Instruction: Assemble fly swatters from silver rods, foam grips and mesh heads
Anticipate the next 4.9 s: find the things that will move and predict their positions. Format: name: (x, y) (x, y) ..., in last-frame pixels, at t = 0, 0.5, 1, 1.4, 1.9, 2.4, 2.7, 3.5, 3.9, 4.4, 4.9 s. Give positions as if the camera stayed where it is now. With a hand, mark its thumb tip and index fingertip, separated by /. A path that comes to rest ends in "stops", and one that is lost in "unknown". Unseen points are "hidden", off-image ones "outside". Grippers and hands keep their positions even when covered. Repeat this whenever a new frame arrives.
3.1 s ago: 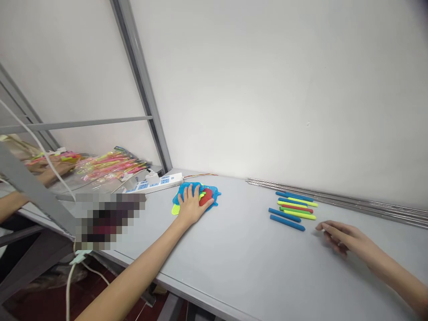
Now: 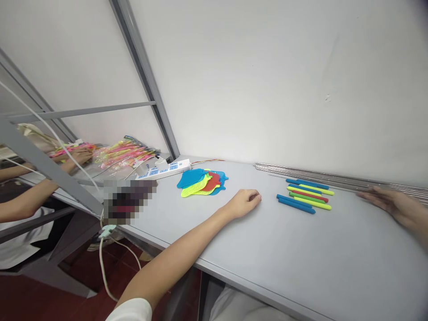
long silver metal rod: hidden (388, 186) (389, 176) (371, 170) (339, 178) (347, 178) (367, 203) (382, 237) (387, 242) (385, 256) (375, 262)
left hand: (260, 197)/(261, 203) (260, 197)/(260, 204) (261, 198)/(261, 204) (264, 197)/(265, 200) (245, 173)/(256, 173) (239, 172)/(249, 173) (247, 178)/(257, 179) (261, 195)/(273, 200) (262, 197)/(273, 211) (277, 213)/(279, 210) (284, 231)/(261, 226)

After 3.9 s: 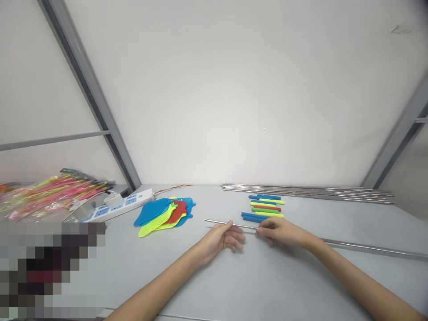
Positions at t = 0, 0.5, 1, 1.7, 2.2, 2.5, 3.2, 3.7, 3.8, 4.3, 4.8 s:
long silver metal rod: (324, 241) (325, 254) (321, 262) (321, 263) (323, 265) (311, 269) (311, 248) (311, 254) stops
left hand: (230, 221)/(242, 232) (243, 235)/(246, 231) (252, 252)/(234, 253) (252, 250)/(237, 260) (253, 249)/(244, 260) (253, 249)/(240, 257) (240, 241)/(220, 244) (243, 246)/(221, 244) (243, 245)/(222, 245) (242, 242)/(224, 246) (239, 242)/(228, 243)
right hand: (261, 229)/(261, 239) (258, 233)/(258, 245) (252, 243)/(258, 260) (251, 247)/(256, 265) (252, 247)/(256, 263) (251, 243)/(254, 261) (264, 240)/(269, 256) (260, 242)/(266, 259) stops

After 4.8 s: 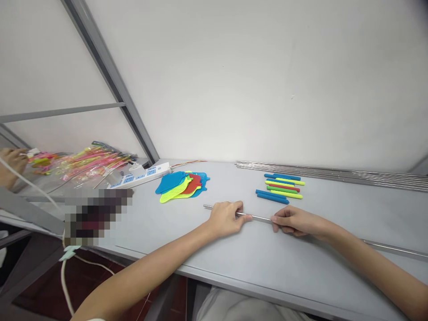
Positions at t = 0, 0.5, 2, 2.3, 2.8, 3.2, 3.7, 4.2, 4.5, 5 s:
long silver metal rod: (331, 234) (332, 233) (341, 233) (342, 236) (340, 234) (341, 232) (340, 233) (339, 232) stops
left hand: (251, 216)/(240, 216) (250, 216)/(242, 216) (252, 211)/(244, 213) (249, 210)/(240, 212) (246, 208)/(235, 212) (251, 214)/(233, 215) (254, 217)/(235, 218) (255, 212)/(235, 221) stops
right hand: (273, 217)/(277, 233) (273, 216)/(278, 232) (279, 216)/(280, 227) (281, 218)/(281, 226) (277, 215)/(274, 223) (276, 216)/(275, 226) (274, 216)/(279, 228) stops

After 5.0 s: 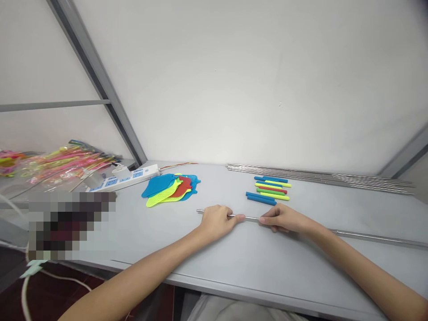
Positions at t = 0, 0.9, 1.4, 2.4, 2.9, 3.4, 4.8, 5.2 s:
long silver metal rod: (324, 229) (324, 230) (325, 230) (326, 230) (326, 230) (324, 241) stops
right hand: (263, 220)/(268, 232) (264, 220)/(268, 231) (264, 220)/(267, 231) (262, 220)/(267, 231) (262, 220)/(267, 231) (259, 222)/(261, 235) stops

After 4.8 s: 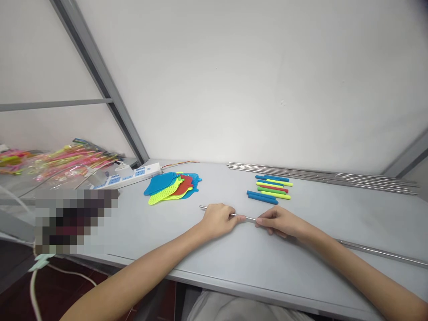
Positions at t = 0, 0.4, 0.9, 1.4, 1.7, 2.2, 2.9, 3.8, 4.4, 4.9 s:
long silver metal rod: (324, 237) (324, 237) (325, 241) (329, 232) (331, 233) (338, 236) (344, 236) (347, 241) (345, 241) (352, 249)
left hand: (246, 216)/(230, 224) (246, 215)/(230, 224) (243, 215)/(230, 219) (237, 208)/(231, 215) (239, 212)/(232, 219) (245, 219)/(239, 225) (248, 225)/(241, 232) (251, 226)/(245, 232) (251, 227)/(247, 232) (252, 224)/(241, 226)
right hand: (260, 220)/(259, 231) (260, 219)/(259, 231) (263, 220)/(261, 229) (273, 215)/(274, 227) (271, 217)/(274, 230) (260, 220)/(261, 233) (261, 225)/(264, 239) (260, 226)/(263, 240) (259, 225)/(261, 239) (257, 221)/(255, 234)

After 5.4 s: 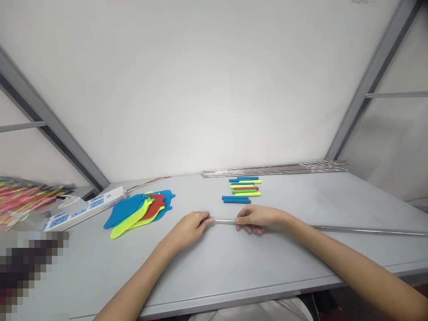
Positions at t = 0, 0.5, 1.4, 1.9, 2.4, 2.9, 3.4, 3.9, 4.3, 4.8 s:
long silver metal rod: (312, 227) (312, 228) (310, 226) (306, 221) (302, 220) (306, 221) (306, 224) stops
left hand: (213, 218)/(208, 228) (213, 219)/(208, 228) (214, 218)/(208, 228) (215, 225)/(210, 233) (223, 230)/(216, 240) (223, 229)/(217, 238) (221, 225)/(213, 238) (213, 226)/(205, 231) (206, 225)/(199, 234) (209, 224)/(199, 236)

